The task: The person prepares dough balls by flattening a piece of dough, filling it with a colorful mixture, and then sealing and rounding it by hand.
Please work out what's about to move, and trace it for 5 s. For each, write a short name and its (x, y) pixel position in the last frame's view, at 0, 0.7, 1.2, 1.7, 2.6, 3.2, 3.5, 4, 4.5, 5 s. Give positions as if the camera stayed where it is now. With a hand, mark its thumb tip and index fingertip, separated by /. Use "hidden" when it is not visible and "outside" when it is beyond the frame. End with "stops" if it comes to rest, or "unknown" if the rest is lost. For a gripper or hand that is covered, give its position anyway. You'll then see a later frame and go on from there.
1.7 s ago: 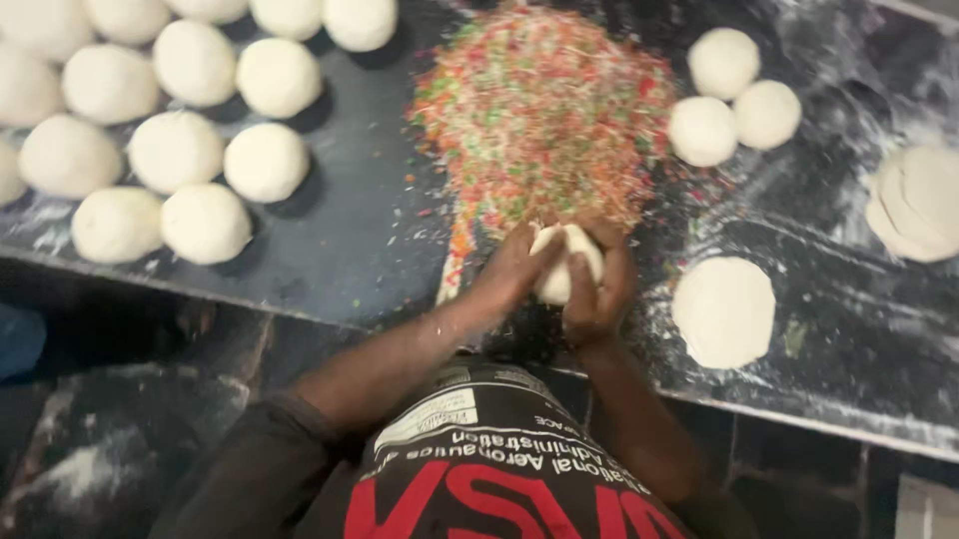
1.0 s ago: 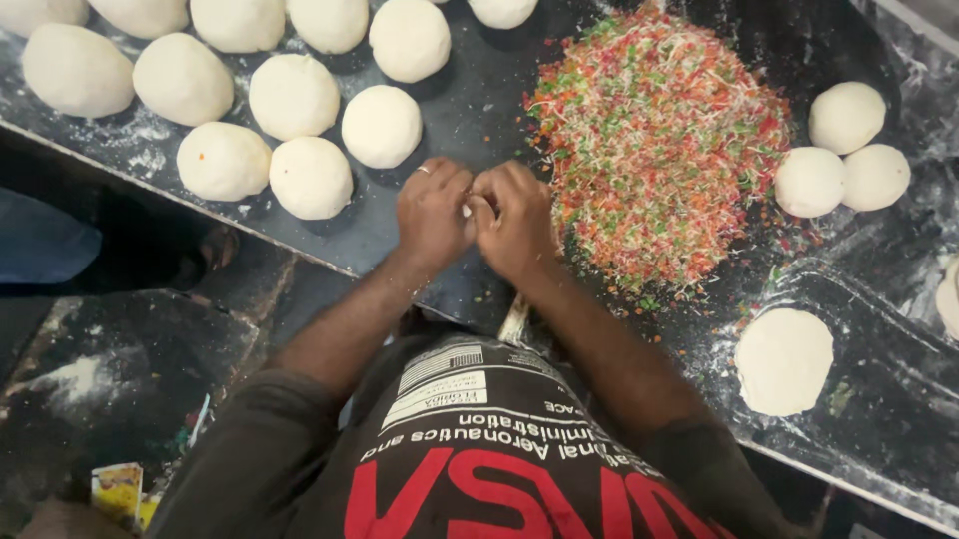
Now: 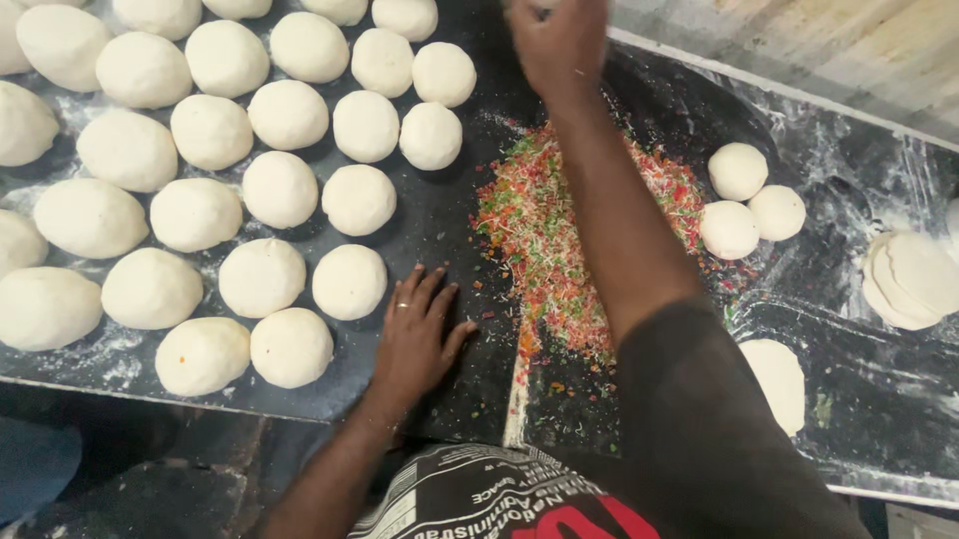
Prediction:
dough round for a stuffed ball: (776, 383) (766, 333) (731, 373) (481, 315) (556, 325) (588, 296) (602, 316) (612, 316) (648, 338) (622, 357)
left hand: (474, 326)/(450, 284) (492, 330)/(460, 270) (620, 302)/(612, 273) (420, 302)/(456, 285) (474, 285)/(531, 281) (503, 256)/(556, 250) (553, 276)/(575, 278) (564, 278)/(560, 268) (604, 279)/(617, 275) (607, 277)/(619, 267)
right hand: (511, 3)/outside (786, 317)/(790, 315) (735, 358)/(752, 371) (604, 349)/(638, 303) (575, 276)/(587, 248) (585, 322)/(610, 274) (578, 294)/(583, 285) (598, 312)/(607, 289) (631, 304)/(619, 281) (629, 319)/(623, 282)

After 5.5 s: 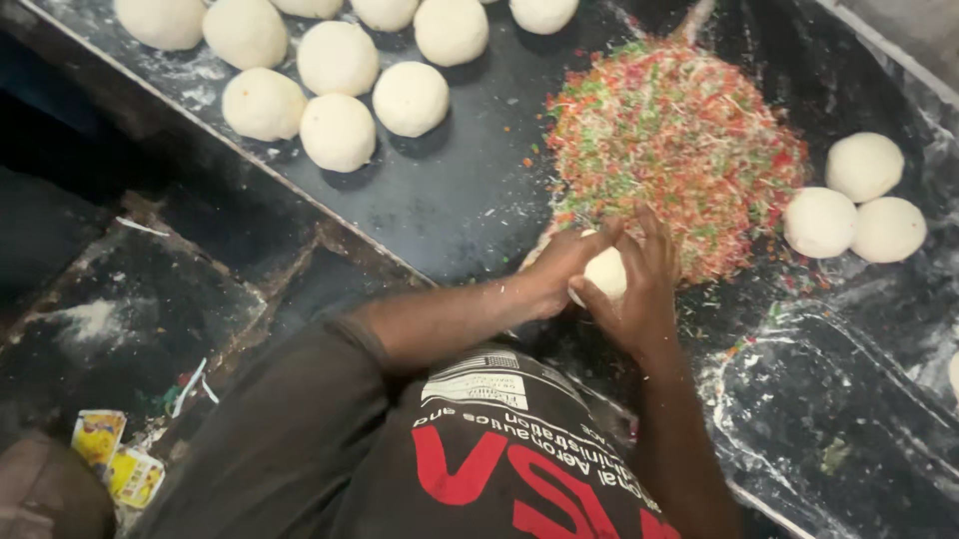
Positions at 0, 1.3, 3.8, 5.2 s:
dough round for a stuffed ball: (602, 274) (560, 215) hidden hidden
stack of flat dough discs: hidden hidden (853, 360) (805, 402)
left hand: (626, 219)/(643, 238) (561, 219)/(545, 177) (353, 210)/(352, 194) (393, 216)/(441, 187)
right hand: (599, 269)/(625, 231) (620, 196)/(551, 187) (856, 340)/(898, 337) (721, 190)/(735, 186)

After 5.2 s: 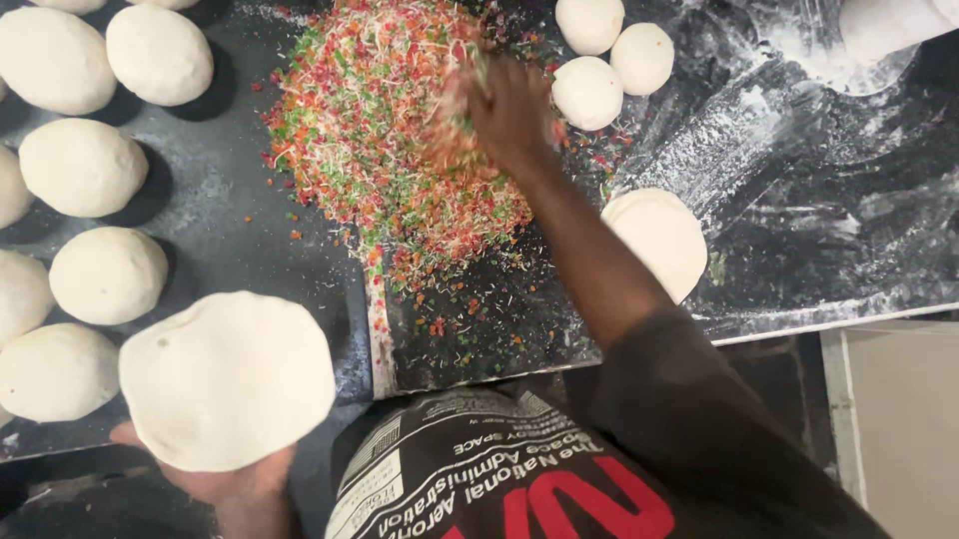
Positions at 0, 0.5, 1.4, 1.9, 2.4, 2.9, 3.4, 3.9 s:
dough round for a stuffed ball: (226, 380) (267, 351) (357, 256) (356, 219) (399, 229) (436, 249) (457, 254) (473, 242)
left hand: (106, 430)/(170, 329) (126, 386)/(223, 296) (267, 256)/(345, 214) (274, 216)/(336, 172) (364, 208)/(398, 199) (390, 210)/(424, 198) (437, 204)/(474, 198) (435, 190)/(478, 184)
right hand: (471, 86)/(483, 69) (474, 264)/(510, 177) (416, 184)/(417, 148) (463, 181)/(452, 159) (410, 256)/(422, 189) (427, 226)/(422, 220) (441, 238)/(426, 217) (450, 243)/(432, 201)

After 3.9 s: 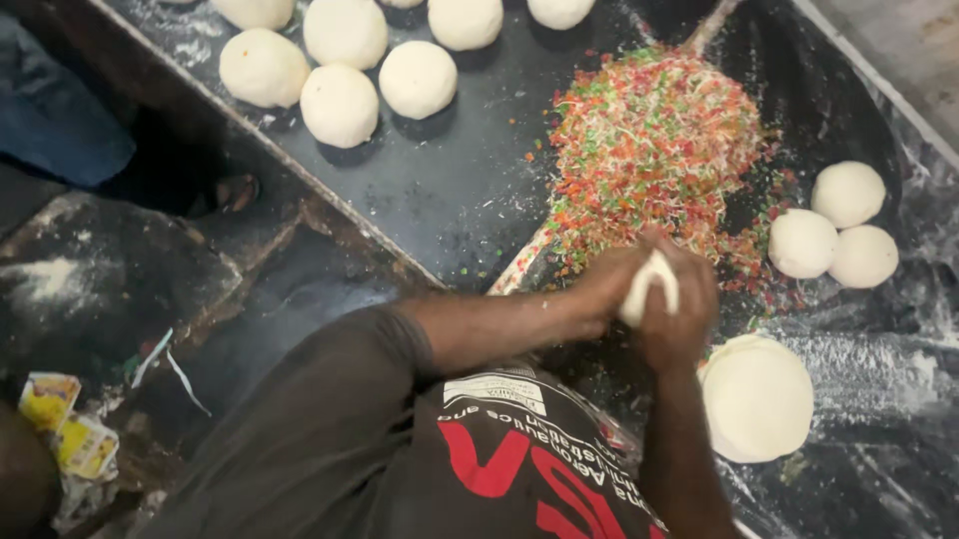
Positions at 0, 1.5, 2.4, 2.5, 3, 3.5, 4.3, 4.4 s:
dough round for a stuffed ball: (650, 289) (470, 179) hidden hidden hidden hidden hidden hidden
dough round for a stuffed ball: (760, 397) (760, 397) (760, 397) (760, 397) (760, 397) (744, 371) (767, 390) (768, 392)
left hand: (649, 235)/(670, 257) (493, 157)/(476, 157) unknown
right hand: (660, 275)/(667, 240) (520, 183)/(508, 159) (626, 280)/(602, 274) (640, 300)/(624, 293) (756, 403)/(766, 412) (764, 389)/(786, 396) (741, 374)/(761, 372) (737, 379)/(760, 375)

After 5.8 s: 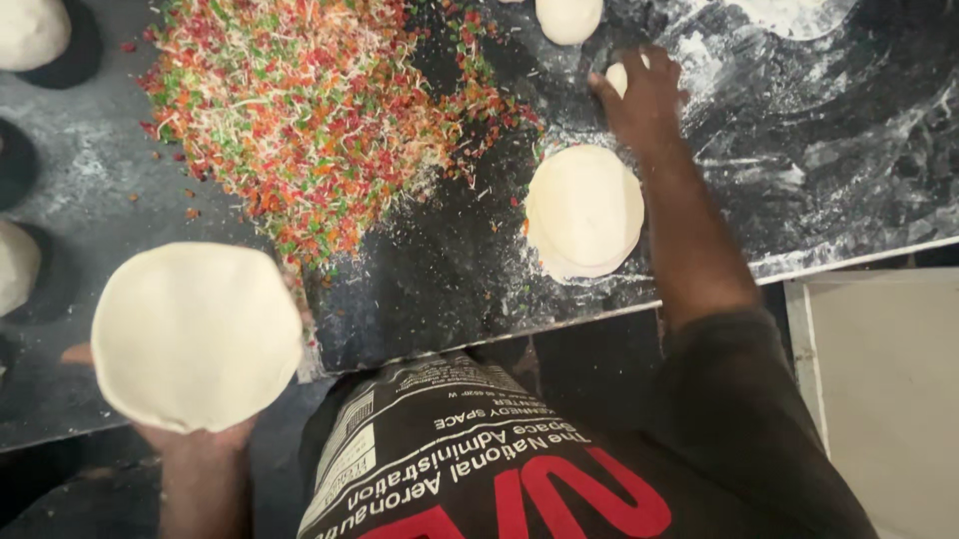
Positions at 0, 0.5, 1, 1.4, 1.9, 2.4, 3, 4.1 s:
dough round for a stuffed ball: (196, 337) (206, 370) (171, 417) (185, 402) (190, 363) (244, 332) (293, 235) (315, 261)
left hand: (26, 400)/(131, 293) (55, 410)/(154, 308) (40, 430)/(138, 327) (47, 422)/(146, 324) (57, 398)/(157, 303) (100, 362)/(196, 282) (227, 194)/(312, 142) (338, 179)/(362, 175)
right hand: (586, 87)/(611, 57) (385, 155)/(407, 99) (386, 43)/(382, 48) (300, 37)/(308, 9) (399, 187)/(405, 105) (397, 176)/(343, 136) (318, 196)/(318, 146) (377, 214)/(389, 175)

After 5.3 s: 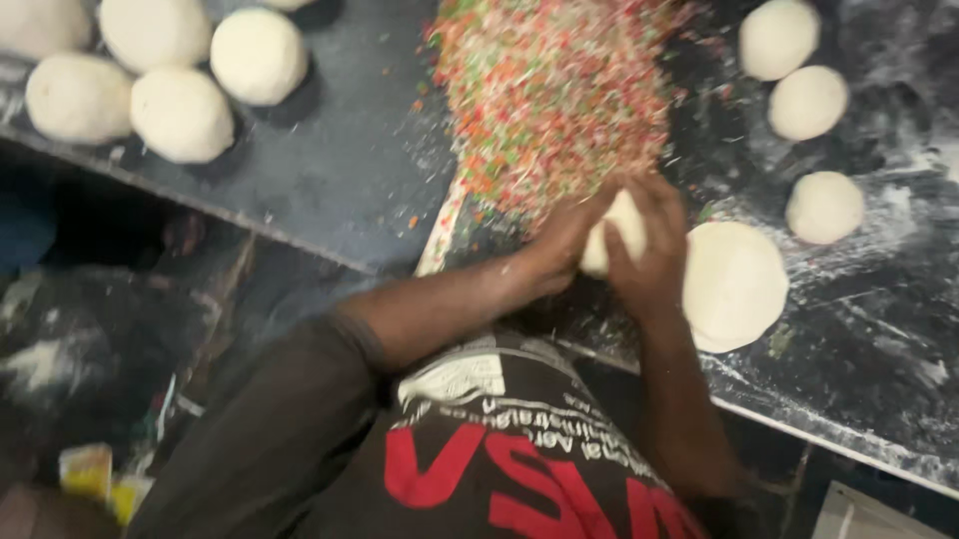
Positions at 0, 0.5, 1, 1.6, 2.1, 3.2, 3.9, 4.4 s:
dough round for a stuffed ball: (616, 235) (585, 234) (402, 186) (373, 173) (376, 166) hidden hidden hidden
flat dough disc: (736, 281) (736, 281) (736, 281) (736, 281) (736, 281) (702, 283) (396, 186) (434, 182)
left hand: (622, 183)/(642, 208) (565, 195)/(577, 201) (409, 183)/(397, 159) (375, 136)/(372, 137) (366, 145)/(345, 109) (485, 248)/(465, 165) (296, 144)/(383, 117) (353, 144)/(424, 131)
right hand: (615, 228)/(635, 187) (595, 218)/(581, 190) (401, 186)/(415, 173) (437, 152)/(418, 131) (544, 198)/(477, 207) (753, 277)/(765, 281) (507, 266)/(568, 197) (502, 165)/(523, 124)

